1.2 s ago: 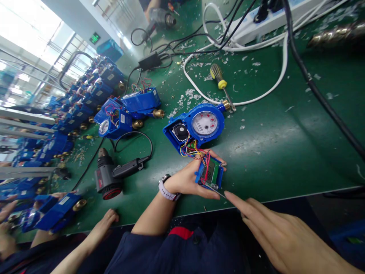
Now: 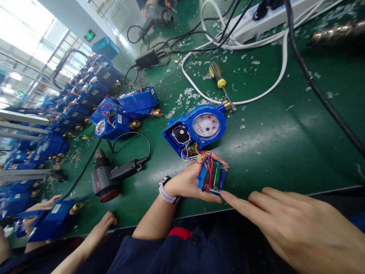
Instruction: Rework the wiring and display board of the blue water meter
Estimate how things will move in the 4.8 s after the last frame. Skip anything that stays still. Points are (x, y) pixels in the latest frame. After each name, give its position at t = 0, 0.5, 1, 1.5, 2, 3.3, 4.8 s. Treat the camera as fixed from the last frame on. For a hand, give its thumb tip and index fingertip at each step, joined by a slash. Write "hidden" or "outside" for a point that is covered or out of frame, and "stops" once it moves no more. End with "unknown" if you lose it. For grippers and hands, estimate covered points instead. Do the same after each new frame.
thin metal tool: (215, 191) (216, 191) hidden hidden hidden hidden (207, 188)
left hand: (222, 211)/(225, 168) (223, 211)/(225, 169) (223, 210)/(225, 168) (225, 208)/(225, 167) (223, 206)/(220, 161) (222, 212)/(223, 166) (215, 213)/(216, 162)
right hand: (272, 217)/(226, 194) (271, 217)/(227, 192) (249, 207)/(214, 190) (245, 202)/(211, 186) (237, 199)/(208, 184) unknown

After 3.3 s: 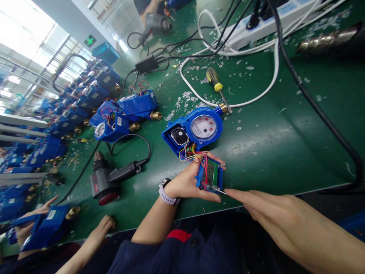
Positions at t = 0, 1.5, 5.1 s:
display board in blue housing: (210, 175) (208, 175) (209, 186)
left hand: (220, 211)/(221, 166) (214, 212)/(214, 162) (217, 221)/(218, 170)

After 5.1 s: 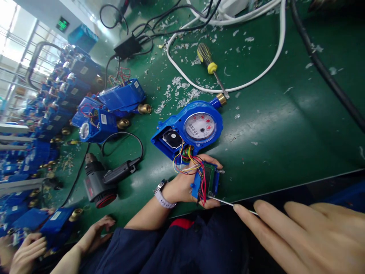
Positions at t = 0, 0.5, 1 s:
left hand: (216, 219)/(216, 165) (221, 210)/(222, 170) (220, 226)/(211, 152)

